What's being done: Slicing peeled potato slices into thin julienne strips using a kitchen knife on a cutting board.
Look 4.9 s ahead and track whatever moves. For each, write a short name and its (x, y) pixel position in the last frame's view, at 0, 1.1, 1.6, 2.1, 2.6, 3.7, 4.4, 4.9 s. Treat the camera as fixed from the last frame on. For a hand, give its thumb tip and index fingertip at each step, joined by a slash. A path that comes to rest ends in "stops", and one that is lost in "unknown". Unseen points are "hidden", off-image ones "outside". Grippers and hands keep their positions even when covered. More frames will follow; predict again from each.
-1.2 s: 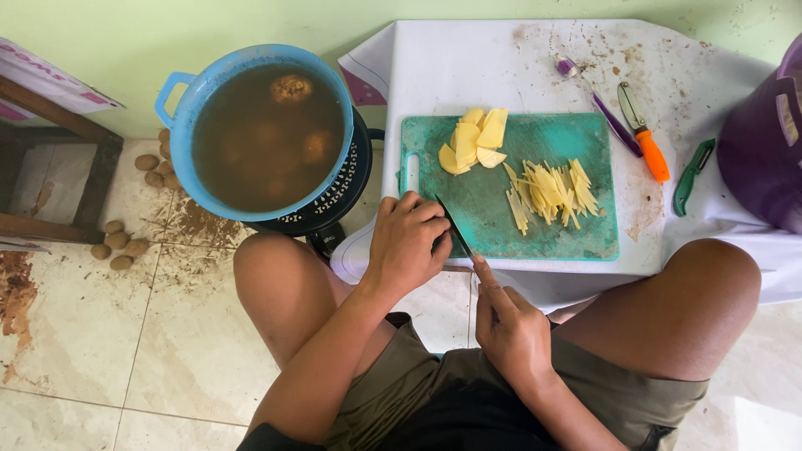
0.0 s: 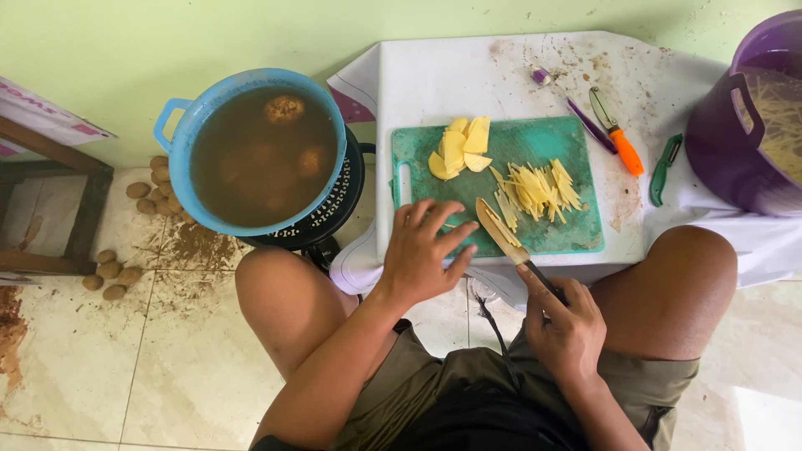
black-handled kitchen knife: (521, 259) (483, 276) (543, 252) (555, 251) (552, 249) (500, 265) (471, 257) (466, 257)
half-moon potato slice: (476, 162) (476, 162) (476, 162) (476, 162) hidden (460, 224) (453, 227) (451, 224)
left hand: (472, 244)/(471, 224) (440, 204)/(440, 183) (440, 204)/(442, 184) (472, 174)/(463, 146) (467, 174)/(476, 176) (446, 234)/(449, 229) (440, 229)/(445, 225) (439, 231)/(446, 226)
right hand: (540, 292)/(525, 266) (510, 311)/(502, 282) (557, 284)/(557, 257) (564, 291)/(573, 261) (562, 291)/(572, 260) (509, 311)/(512, 269) (489, 303)/(482, 262) (484, 307)/(477, 263)

